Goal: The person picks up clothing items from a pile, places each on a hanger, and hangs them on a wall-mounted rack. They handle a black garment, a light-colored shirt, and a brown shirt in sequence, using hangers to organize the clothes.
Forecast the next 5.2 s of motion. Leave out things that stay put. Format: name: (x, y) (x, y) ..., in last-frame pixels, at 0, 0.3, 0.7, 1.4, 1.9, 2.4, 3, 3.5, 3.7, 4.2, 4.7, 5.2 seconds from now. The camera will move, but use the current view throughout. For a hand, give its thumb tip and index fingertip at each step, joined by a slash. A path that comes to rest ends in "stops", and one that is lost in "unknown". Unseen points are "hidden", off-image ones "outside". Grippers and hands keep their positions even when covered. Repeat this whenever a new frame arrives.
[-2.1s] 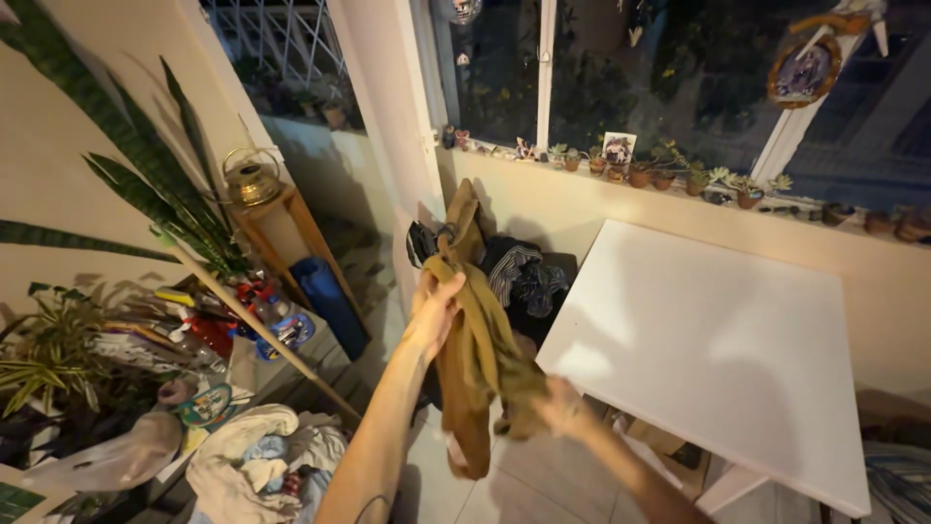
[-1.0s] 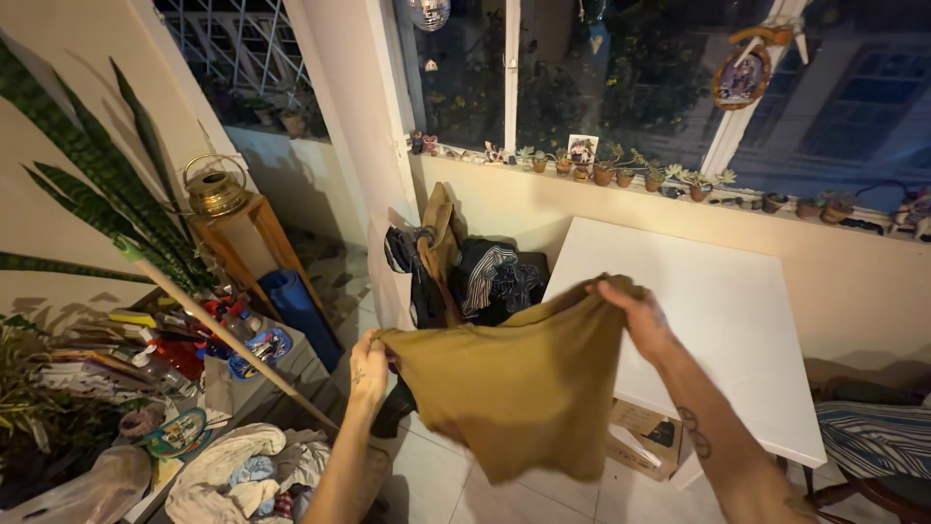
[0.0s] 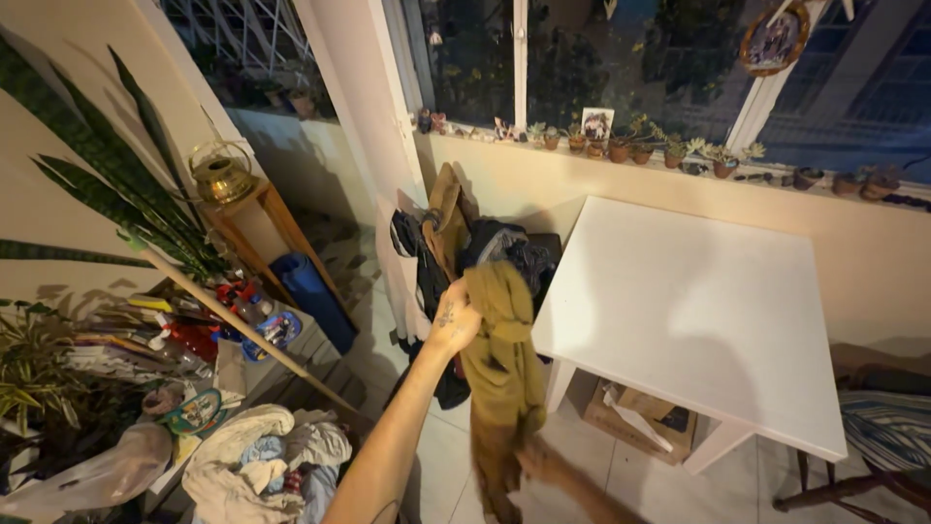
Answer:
olive-brown shirt: (503, 371) (496, 413) (507, 413) (513, 414) (549, 422) (520, 416) (479, 414) (534, 415) (526, 413) (468, 405) (453, 433) (458, 428)
left hand: (484, 299)/(486, 293) (513, 389)/(493, 359) (480, 353)/(469, 386) (487, 420)/(450, 367) (513, 429)/(519, 401) (479, 368)/(497, 370) (406, 425)/(390, 395) (485, 410)/(493, 399) (497, 373)/(516, 382) (455, 337)/(480, 346) (441, 386)/(447, 380) (409, 399)/(374, 398)
right hand: (523, 465)/(515, 452) (517, 340)/(512, 336) (503, 367)/(512, 342) (522, 349)/(501, 343) (542, 398)/(527, 363) (599, 408)/(611, 402) (544, 352)/(526, 362) (544, 363)/(546, 356) (581, 340)/(590, 326) (483, 446)/(474, 420) (514, 428)/(487, 412) (511, 343)/(503, 373)

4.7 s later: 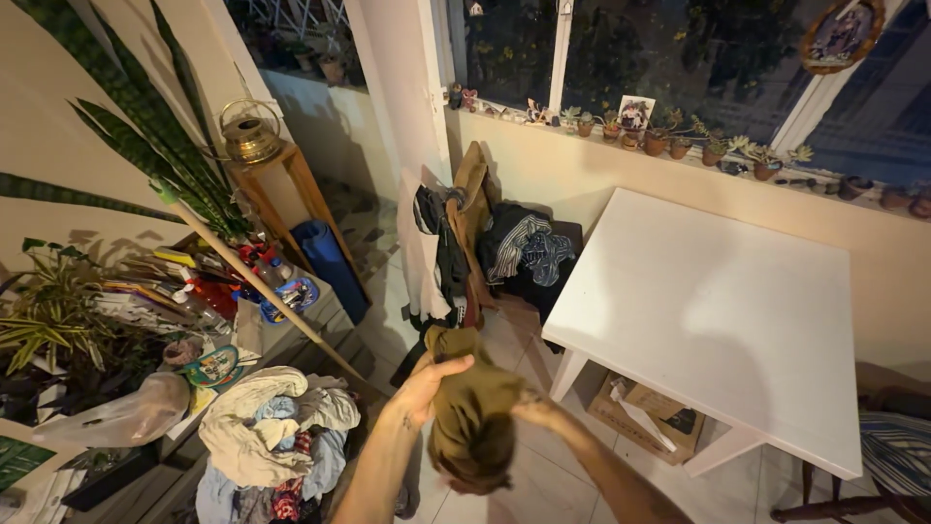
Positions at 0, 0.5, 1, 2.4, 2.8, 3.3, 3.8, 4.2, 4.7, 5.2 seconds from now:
olive-brown shirt: (473, 410) (477, 406) (553, 387) (568, 423) (570, 382) (522, 386) (523, 405) (526, 371) (526, 357) (560, 376)
left hand: (466, 363)/(472, 359) (431, 374)/(397, 369) (517, 363)/(499, 386) (499, 384)/(507, 380) (461, 337)/(462, 331) (516, 356)/(512, 344) (427, 346)/(429, 334) (432, 275)/(450, 290) (492, 227)/(500, 230) (547, 314)/(530, 281)
right hand: (532, 413)/(507, 394) (537, 328)/(527, 357) (558, 321)/(535, 315) (573, 338)/(556, 333) (683, 302)/(680, 288) (544, 341)/(545, 337) (601, 315)/(596, 298) (612, 302)/(605, 308) (560, 313)/(561, 330) (553, 267)/(559, 266)

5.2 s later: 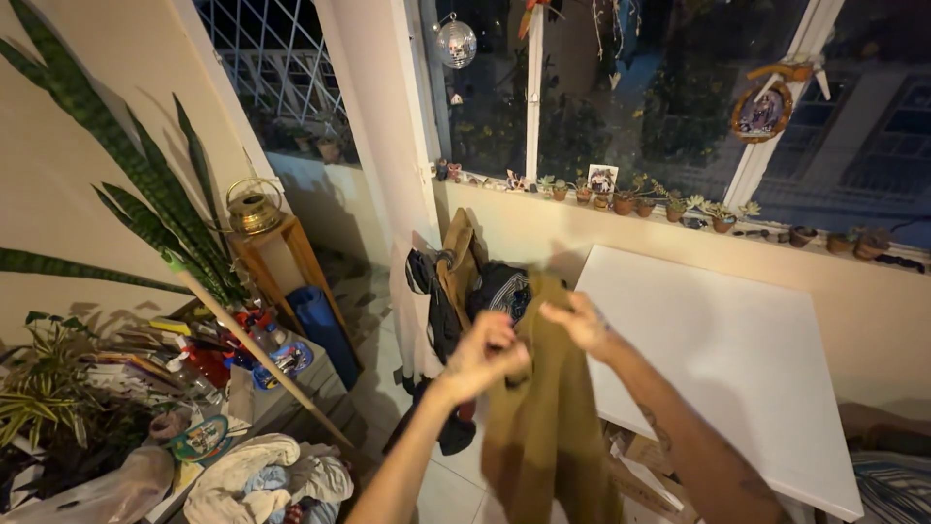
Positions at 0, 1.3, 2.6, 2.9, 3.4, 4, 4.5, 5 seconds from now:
olive-brown shirt: (545, 415) (502, 442) (491, 432) (512, 390) (525, 363) (496, 458) outside outside
left hand: (530, 354)/(513, 324) (514, 336)/(510, 342) (454, 381)/(439, 385) (445, 383)/(436, 381) (433, 310)/(426, 285) (446, 412)/(434, 411) outside outside
right hand: (534, 311)/(540, 309) (528, 366)/(529, 361) (562, 386)/(585, 369) (581, 300)/(600, 297) (566, 302)/(577, 295) (485, 401)/(485, 393) outside outside

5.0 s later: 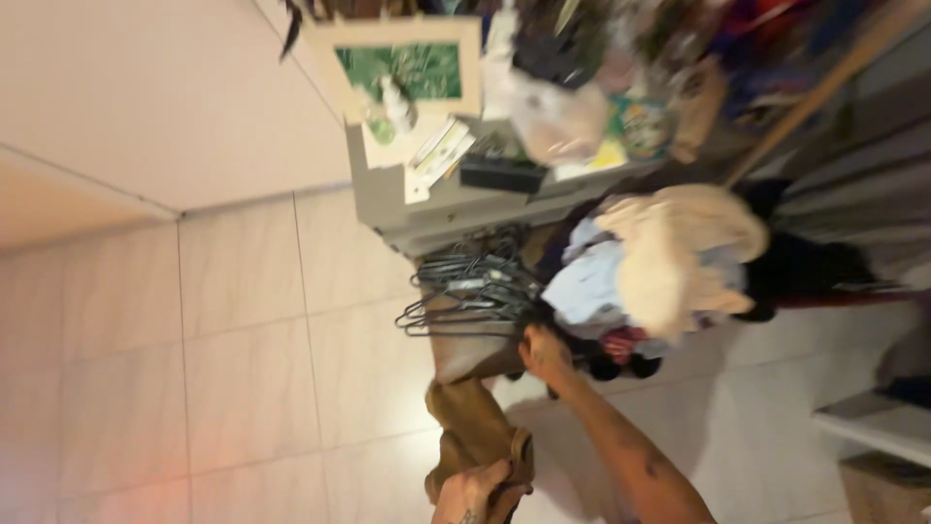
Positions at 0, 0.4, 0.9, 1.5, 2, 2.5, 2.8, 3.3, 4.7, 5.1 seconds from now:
olive-brown shirt: (474, 440) (418, 403) (481, 444) outside hidden outside outside outside hidden outside
black plastic hanger: hidden (449, 296) (505, 317) outside hidden hidden hidden hidden hidden hidden
left hand: (519, 497)/(516, 485) (444, 446)/(429, 448) (519, 495)/(525, 487) outside unknown
right hand: (521, 349)/(527, 339) (481, 308)/(487, 290) (545, 345)/(550, 336) outside unknown

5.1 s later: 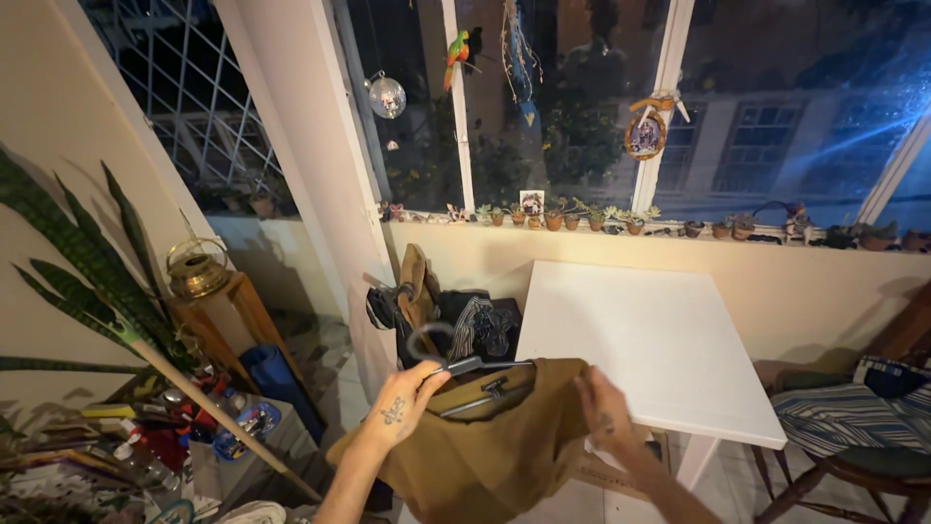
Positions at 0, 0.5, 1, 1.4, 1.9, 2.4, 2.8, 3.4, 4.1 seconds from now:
olive-brown shirt: (487, 448) (484, 432) (456, 439) (404, 414) (318, 314) (336, 268) (358, 257) (362, 274) (370, 242)
black plastic hanger: (460, 367) (462, 320) (439, 366) (379, 342) (335, 296) (374, 281) (386, 295) (384, 313) (380, 296)
left hand: (442, 376)/(437, 382) (447, 326)/(439, 333) (424, 358)/(402, 335) (382, 430)/(381, 423) (323, 319)/(318, 315) (327, 283)/(335, 281) (347, 280)/(351, 276) (363, 306)/(347, 293) (382, 276)/(369, 271)
right hand: (577, 378)/(581, 386) (540, 328)/(536, 320) (473, 382)/(488, 394) (404, 356)/(422, 367) (349, 289)/(356, 306) (383, 275)/(386, 264) (404, 261)/(408, 260) (406, 272)/(408, 267) (450, 307)/(483, 307)

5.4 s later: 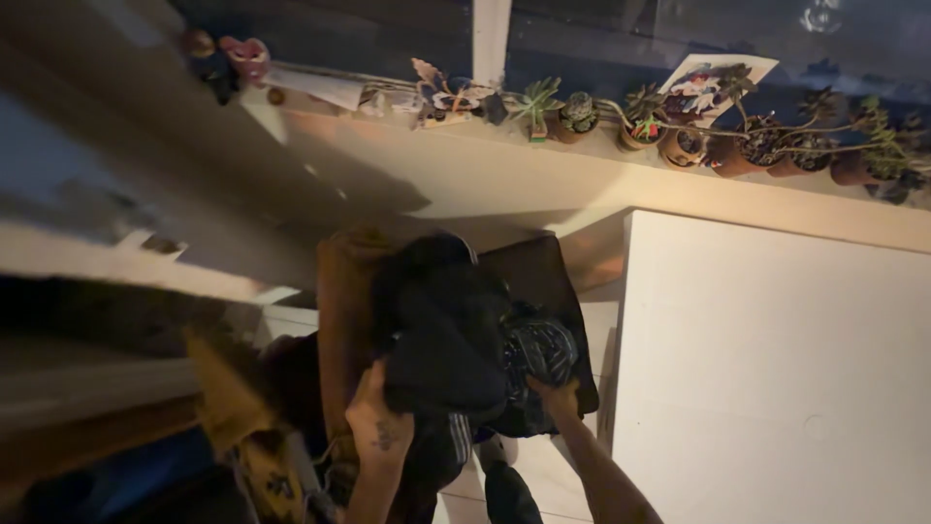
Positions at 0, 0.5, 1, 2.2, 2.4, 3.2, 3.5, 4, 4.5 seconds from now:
black garment: (531, 412) (536, 386) (530, 376) outside hidden hidden hidden hidden hidden
dark charcoal garment: (444, 332) (441, 302) (442, 312) hidden hidden hidden hidden hidden hidden
left hand: (400, 397)/(389, 359) (449, 368)/(431, 323) (462, 399)/(465, 355) outside outside unknown
right hand: (530, 383)/(564, 373) (462, 388)/(453, 381) (546, 359)/(543, 372) unknown

